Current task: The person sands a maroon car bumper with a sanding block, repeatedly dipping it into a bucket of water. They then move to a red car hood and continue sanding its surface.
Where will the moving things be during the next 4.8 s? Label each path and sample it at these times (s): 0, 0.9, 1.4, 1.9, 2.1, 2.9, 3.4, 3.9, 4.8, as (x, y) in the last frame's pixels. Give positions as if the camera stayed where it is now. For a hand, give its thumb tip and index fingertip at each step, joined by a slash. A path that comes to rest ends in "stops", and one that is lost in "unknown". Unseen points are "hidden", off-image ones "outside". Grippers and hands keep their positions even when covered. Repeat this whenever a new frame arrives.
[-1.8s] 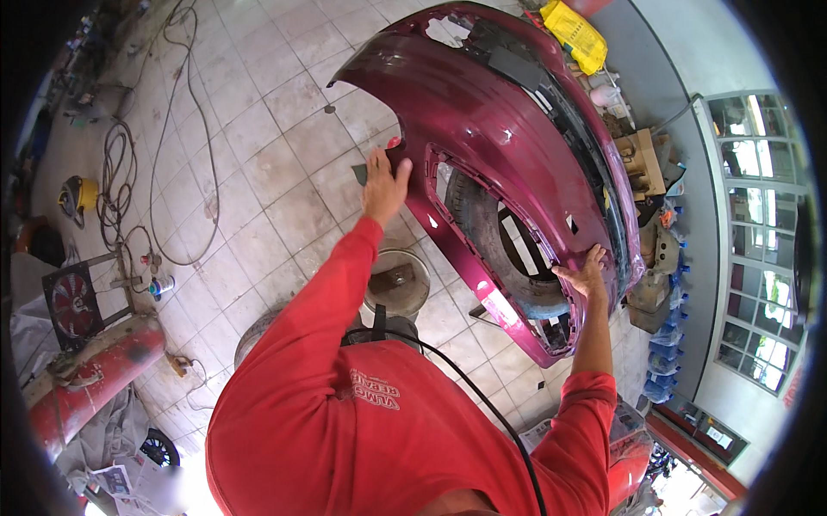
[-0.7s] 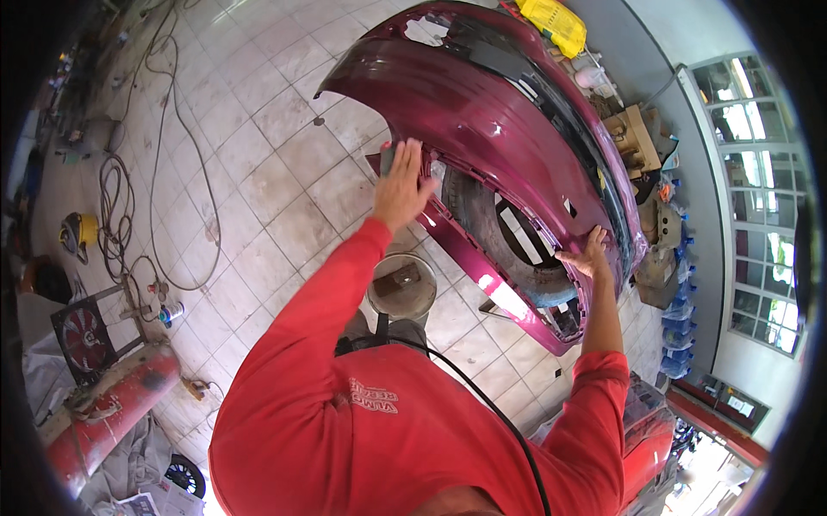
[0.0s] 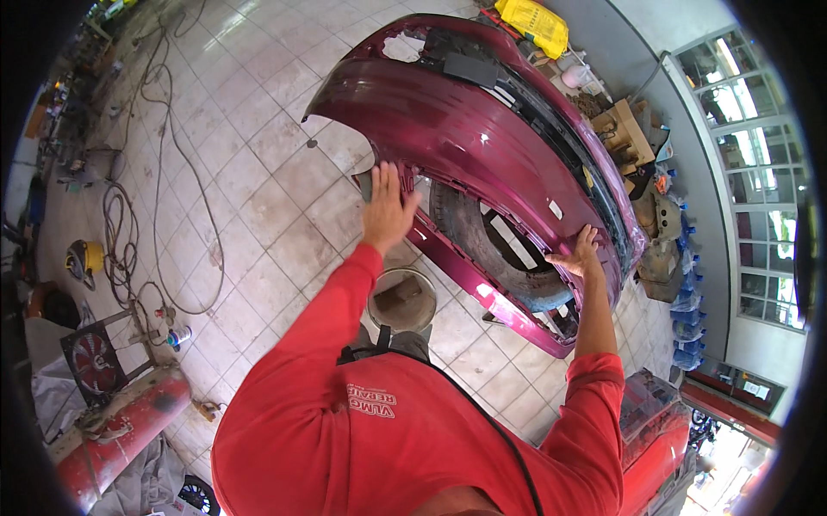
maroon car bumper: (491, 157) (490, 157) (492, 169) (493, 172) (504, 178) (524, 176) (557, 214) (554, 235) (538, 209)
grey sandpaper sheet: (366, 184) (374, 160) (361, 181) (338, 207) (377, 221) (420, 240) (495, 311) hidden hidden
left hand: (418, 193)/(386, 166) (430, 164)/(396, 143) (405, 171)/(371, 156) (368, 182)/(347, 174) (420, 206)/(380, 194) (467, 251)/(453, 225) (534, 310)/(515, 291) (432, 261)/(428, 253) (399, 209)/(400, 218)
right hand: (545, 261)/(591, 223) (549, 264)/(593, 228) (540, 266)/(583, 226) (539, 266)/(578, 220) (546, 265)/(586, 222) (553, 261)/(590, 213) (576, 281)/(590, 237) (607, 255)/(609, 232) (587, 204)/(596, 215)

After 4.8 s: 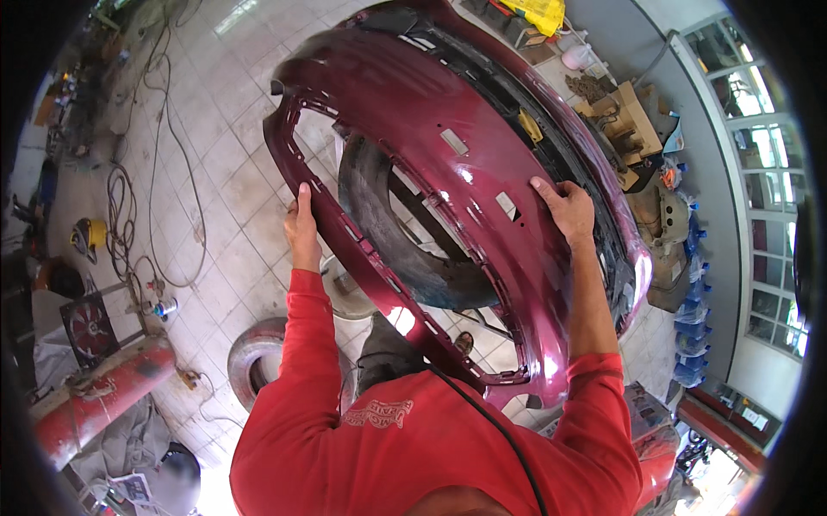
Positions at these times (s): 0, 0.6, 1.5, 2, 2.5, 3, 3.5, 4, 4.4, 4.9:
maroon car bumper: (465, 187) (461, 181) (460, 178) (490, 175) (503, 175) (514, 177) (500, 167) (511, 173) (524, 190) (530, 231)
black sanding block: (385, 19) (386, 17) (233, 123) (279, 132) (369, 240) (495, 345) (335, 188) (367, 220) (393, 247) (504, 343)
grey sandpaper sheet: hidden hidden (215, 134) (261, 183) (332, 251) (460, 352) (304, 207) (326, 238) (345, 265) (473, 357)
left hand: (303, 188)/(315, 197) (398, 24)/(364, 8) (227, 123)/(220, 122) (277, 147)/(273, 126) (360, 266)/(364, 242) (478, 364)/(491, 356) (330, 213)/(321, 192) (272, 138)/(274, 125) (376, 279)/(376, 255) (490, 369)/(503, 360)
right hand: (534, 182)/(555, 199) (516, 195)/(546, 197) (548, 242)/(577, 211) (559, 294)/(596, 248) (555, 269)/(589, 227) (558, 261)/(589, 213) (552, 299)/(587, 233) (552, 309)/(591, 241) (554, 296)/(589, 241) (563, 436)/(582, 420)

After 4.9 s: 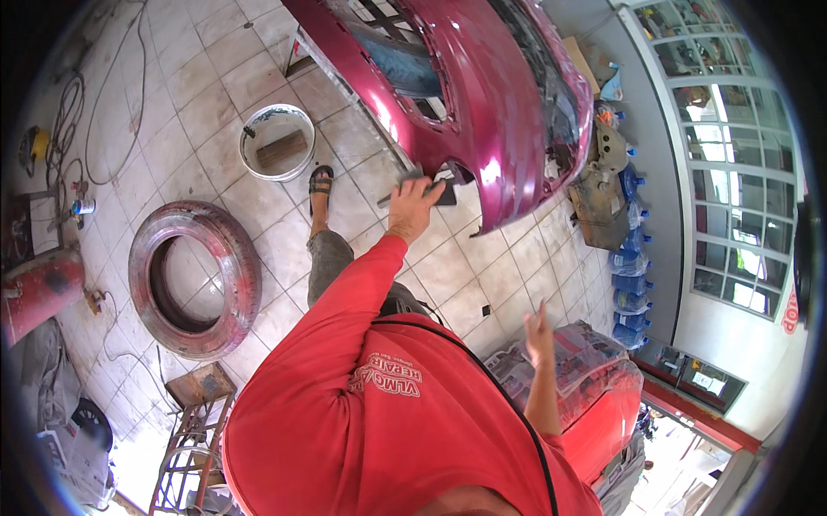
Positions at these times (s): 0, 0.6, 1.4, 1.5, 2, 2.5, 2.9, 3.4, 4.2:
black sanding block: (441, 192) (263, 222) (266, 188) (276, 184) (226, 189) (257, 140) (298, 142) stops
grey sandpaper sheet: (406, 182) hidden hidden hidden hidden (250, 144) (216, 174) (198, 110) (221, 61)
left hand: (426, 204)/(443, 185) (290, 241)/(283, 240) (270, 228)/(269, 224) (276, 229)/(276, 226) (232, 223)/(221, 214) (261, 140)/(253, 140) (213, 166)/(216, 161) (202, 110)/(205, 104) (222, 65)/(227, 64)
right hand: (524, 315)/(543, 301) (409, 387)/(403, 393) (331, 402)/(337, 403) (331, 401)/(336, 402) (366, 402)/(366, 398) (354, 368)/(360, 371) (329, 316)/(334, 321) (374, 243)/(384, 251) (254, 242)/(261, 258)

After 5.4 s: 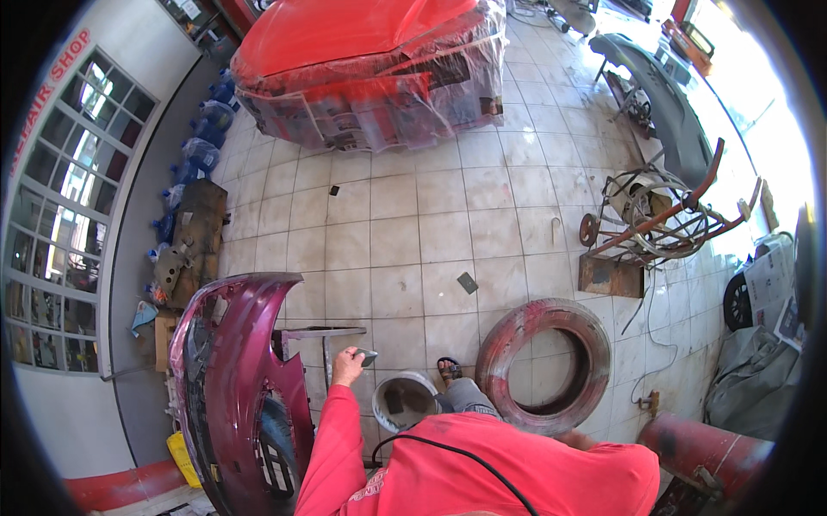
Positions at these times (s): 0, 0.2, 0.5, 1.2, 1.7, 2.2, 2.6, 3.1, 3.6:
grey sandpaper sheet: (367, 356) (352, 374) (346, 417) (354, 275) (327, 243) (313, 223) (270, 205) (255, 202) (255, 225)
left hand: (361, 357)/(357, 353) (348, 372)/(344, 369) (348, 408)/(345, 406) (350, 275)/(349, 269) (325, 242)/(324, 237) (310, 222)/(311, 222) (267, 205)/(268, 206) (251, 199)/(251, 201) (255, 221)/(256, 222)
right hand: (550, 438)/(553, 437) (541, 393)/(536, 385) (452, 312)/(458, 301) (402, 277)/(418, 267) (453, 310)/(468, 311) (444, 287)/(456, 287) (384, 151)/(397, 141) (307, 72)/(333, 55) (312, 78)/(346, 60)

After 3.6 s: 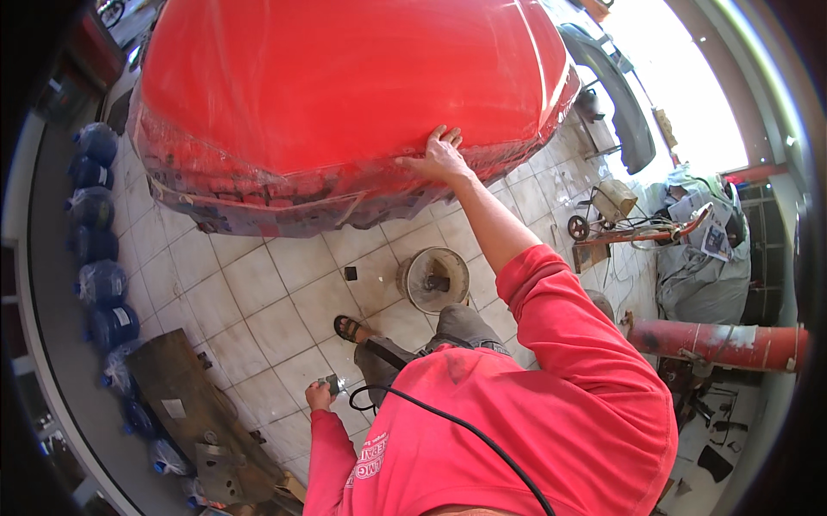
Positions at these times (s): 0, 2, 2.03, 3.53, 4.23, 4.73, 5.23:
black sanding block: (438, 283) (438, 283) (438, 283) (438, 283) (438, 283) (438, 283) (291, 306)
grey sandpaper sheet: (332, 384) (209, 393) (203, 383) (148, 328) (166, 316) (233, 371) (280, 351)
left hand: (328, 380)/(325, 379) (210, 386)/(209, 387) (202, 379)/(201, 381) (145, 323)/(144, 323) (166, 309)/(174, 307) (202, 302)/(204, 299) (285, 313)/(285, 298)
right hand: (400, 164)/(447, 127) (341, 241)/(341, 235) (340, 232)/(344, 227) (283, 433)/(292, 434) (162, 326)/(170, 312) (231, 373)/(235, 374) (282, 353)/(284, 351)

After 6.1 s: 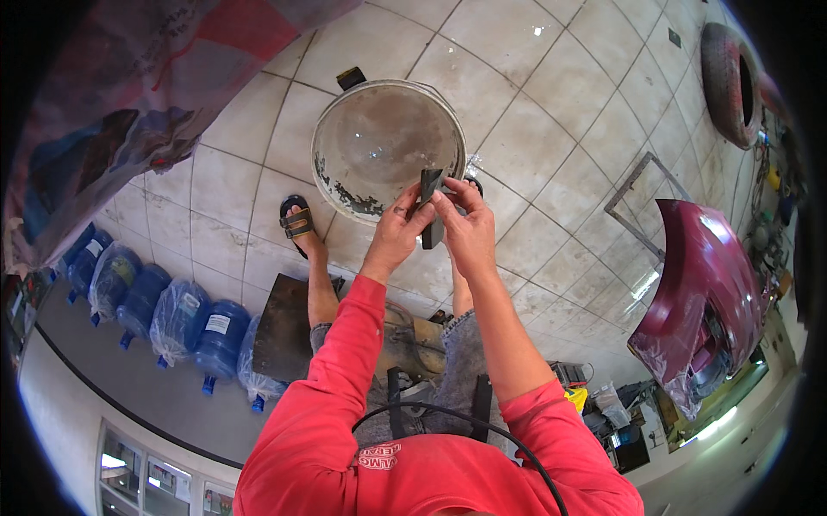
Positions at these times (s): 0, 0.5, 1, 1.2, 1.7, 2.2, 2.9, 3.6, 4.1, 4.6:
black sanding block: (430, 219) (418, 205) (386, 151) (327, 196) (176, 346) (29, 315) hidden hidden hidden hidden
grey sandpaper sheet: (432, 190) (418, 205) (388, 151) (334, 192) (181, 339) (30, 303) hidden hidden hidden hidden
left hand: (432, 206)/(426, 178) (414, 213)/(419, 198) (392, 146)/(377, 152) (336, 195)/(331, 183) (158, 325)/(171, 327) unknown
right hand: (434, 197)/(445, 181) (438, 191)/(436, 182) (473, 283)/(481, 269) (414, 279)/(419, 263) unknown

